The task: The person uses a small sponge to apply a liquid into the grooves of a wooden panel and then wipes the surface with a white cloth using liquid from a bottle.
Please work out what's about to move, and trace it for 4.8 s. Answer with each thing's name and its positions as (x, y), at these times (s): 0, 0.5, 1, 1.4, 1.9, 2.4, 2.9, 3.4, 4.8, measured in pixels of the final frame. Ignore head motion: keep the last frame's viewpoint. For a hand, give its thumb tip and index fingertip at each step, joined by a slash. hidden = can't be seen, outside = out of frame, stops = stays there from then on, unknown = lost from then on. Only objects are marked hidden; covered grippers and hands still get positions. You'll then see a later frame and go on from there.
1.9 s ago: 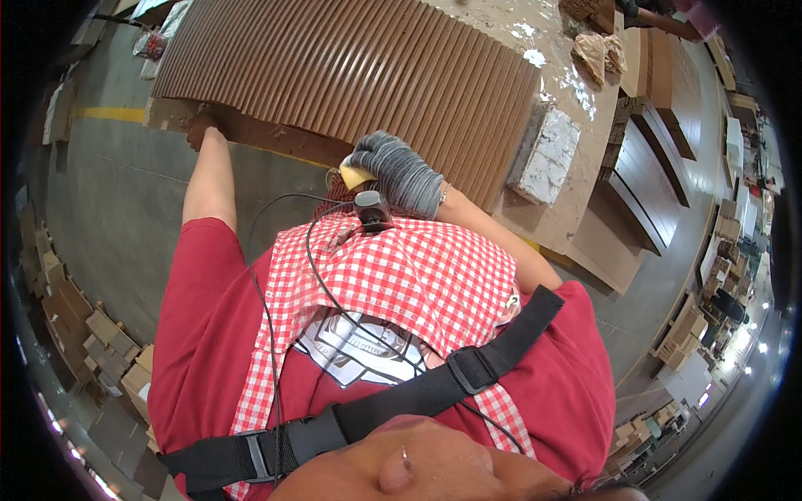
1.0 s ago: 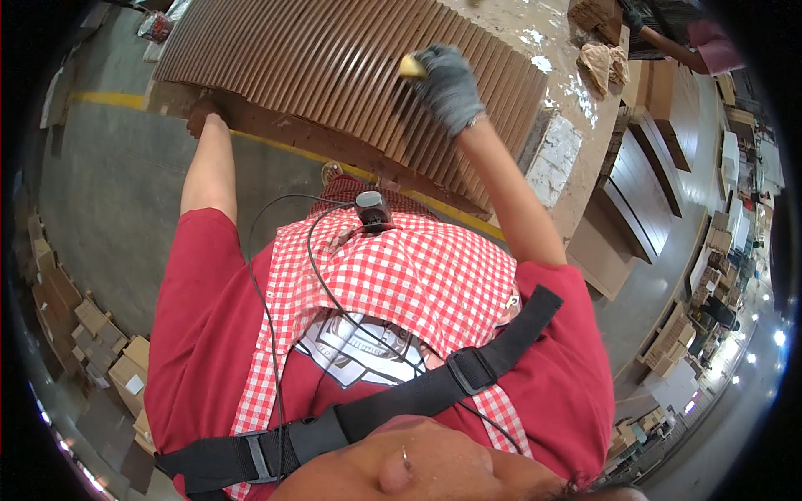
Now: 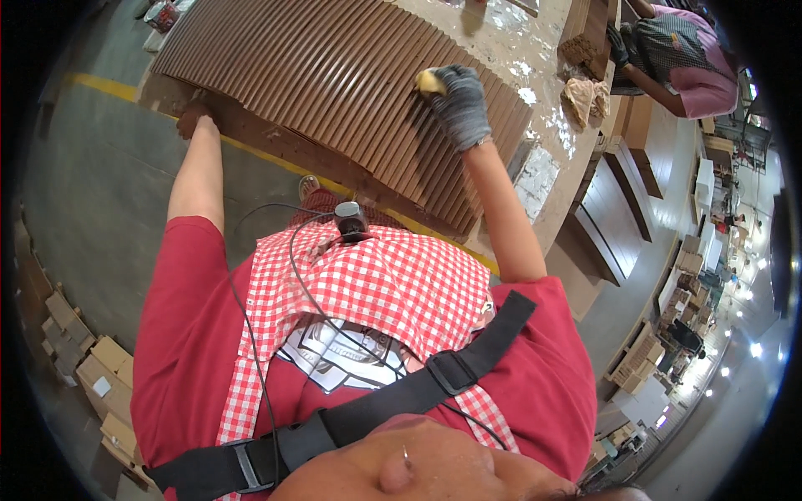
yellow sponge: (429, 83) (461, 43) (362, 161) (374, 167) (445, 68) (457, 53) (373, 184) (414, 131) (397, 141)
right hand: (423, 89)/(432, 71) (456, 46)/(468, 36) (367, 177)/(367, 148) (378, 181)/(374, 149) (437, 75)/(448, 57) (447, 57)/(463, 44) (375, 200)/(370, 169) (414, 139)/(417, 116) (390, 156)/(403, 125)

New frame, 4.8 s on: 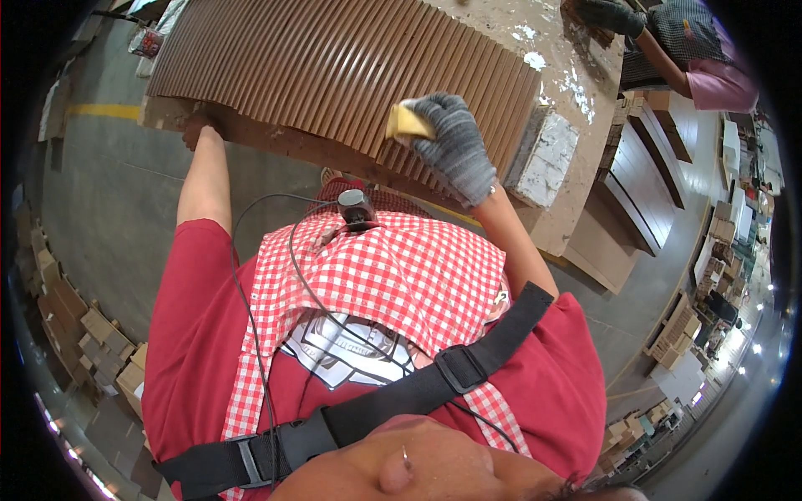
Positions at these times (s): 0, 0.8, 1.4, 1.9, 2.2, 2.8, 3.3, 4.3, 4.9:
yellow sponge: (406, 123) (405, 104) (485, 29) (424, 134) (407, 177) (466, 50) (456, 45) (440, 133) (460, 32)
right hand: (400, 139)/(410, 106) (412, 115)/(408, 91) (478, 36)/(489, 25) (431, 148)/(429, 120) (403, 191)/(404, 160) (463, 57)/(472, 42) (446, 50)/(462, 41) (447, 139)/(445, 116) (455, 41)/(470, 26)

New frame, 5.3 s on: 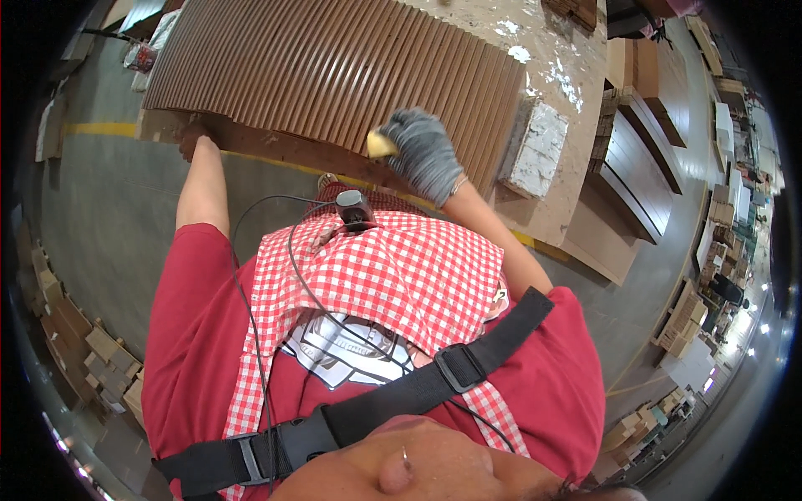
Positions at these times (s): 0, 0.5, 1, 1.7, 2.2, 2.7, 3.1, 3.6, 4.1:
yellow sponge: (380, 144) (433, 115) (491, 119) (500, 117) (497, 117) (491, 117) (450, 129) (450, 136) (450, 136)
left hand: (178, 136)/(190, 146) (184, 130)/(197, 143) (209, 144)/(218, 149) (172, 137)/(166, 129) (199, 106)/(191, 90) outside outside outside outside
right hand: (390, 154)/(383, 130) (456, 97)/(428, 97) (507, 99)/(481, 91) (529, 106)/(506, 97) (524, 110)/(506, 100) (517, 119)/(484, 104) (473, 129)/(452, 124) (463, 29)/(469, 17) outside

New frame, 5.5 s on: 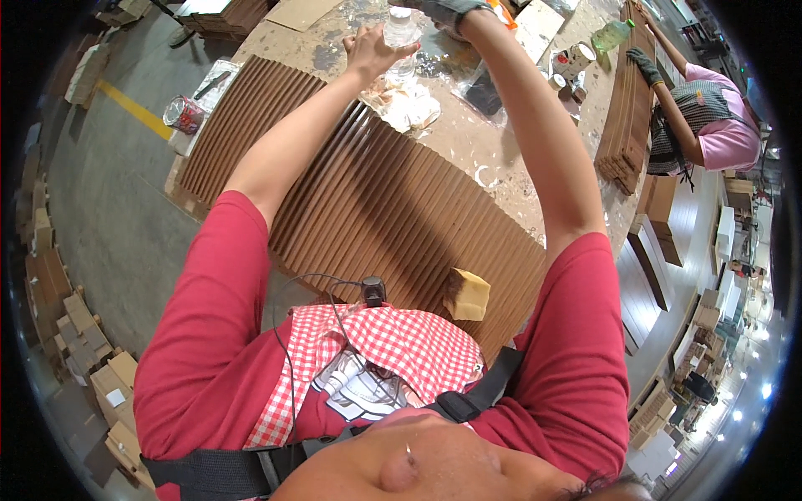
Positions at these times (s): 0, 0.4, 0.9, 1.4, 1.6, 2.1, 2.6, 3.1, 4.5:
stained white cloth: (405, 104) (405, 104) (414, 103) (415, 94) (413, 115) (420, 126) (444, 168) (433, 164) (448, 184)
left hand: (421, 51)/(383, 25) (412, 61)/(387, 35) (417, 63)/(384, 30) (392, 60)/(379, 41) (379, 89)/(364, 73) (411, 112)/(387, 84) (421, 106)/(408, 81) (421, 114)/(412, 93) (351, 124)/(329, 113)
right hand: (394, 5)/(434, 12) (412, 90)/(438, 70) (428, 71)/(442, 75) (463, 38)/(469, 43) (433, 64)/(441, 57) (410, 86)/(428, 78) (424, 101)/(419, 87) (430, 95)/(430, 89) (375, 116)/(381, 108)

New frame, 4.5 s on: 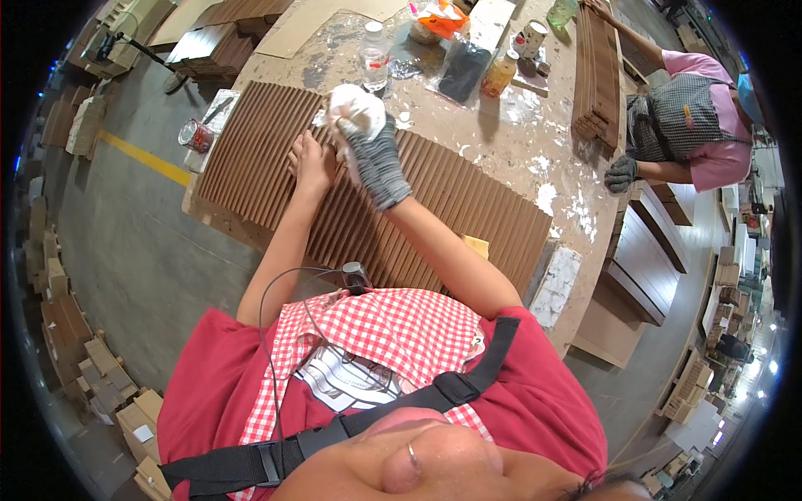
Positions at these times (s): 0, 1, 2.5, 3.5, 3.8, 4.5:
stained white cloth: (355, 113) (396, 11) (383, 18) (298, 15) (295, 19) (278, 33)
clear plastic bottle with red label and white cap: (373, 58) (373, 58) (379, 62) (302, 77) (302, 78) (293, 91)
left hand: (327, 137)/(307, 131) (367, 86)/(331, 66) (343, 98)/(325, 78) (337, 92)/(310, 83) (339, 99)/(312, 87) (332, 108)/(307, 91)
right hand: (340, 119)/(348, 113) (376, 15)/(390, 2) (371, 24)/(394, 15) (289, 37)/(307, 15) (285, 39)/(310, 21) (267, 54)/(290, 23)

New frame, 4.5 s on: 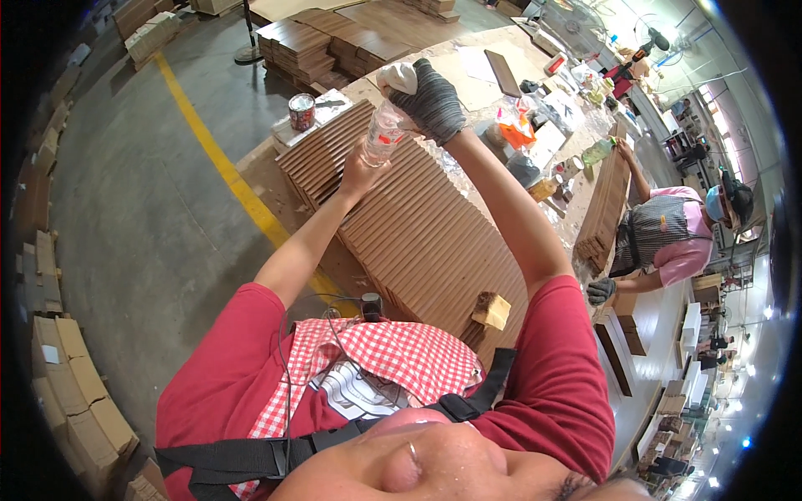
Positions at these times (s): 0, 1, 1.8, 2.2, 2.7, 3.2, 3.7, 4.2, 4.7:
stained white cloth: (397, 80) (387, 105) (392, 104) (401, 103) (398, 110) (401, 104) (401, 112) (392, 126) (401, 118)
clear plastic bottle with red label and white cap: (382, 135) (381, 154) (390, 148) (391, 149) (397, 144) (388, 155) (386, 166) stops
left hand: (391, 163)/(377, 138) (389, 185)/(375, 155) (401, 162)/(376, 137) (408, 158)/(379, 132) (413, 156)/(386, 123) (399, 181)/(374, 156) (396, 194)/(384, 162) (391, 203)/(378, 170) (388, 200)/(365, 170)
right hand: (382, 92)/(408, 78) (375, 123)/(398, 99) (384, 117)/(412, 106) (389, 120)/(413, 103) (385, 121)/(412, 107) (390, 113)/(418, 97) (390, 127)/(411, 105) (385, 146)/(393, 115) (395, 134)/(406, 106)

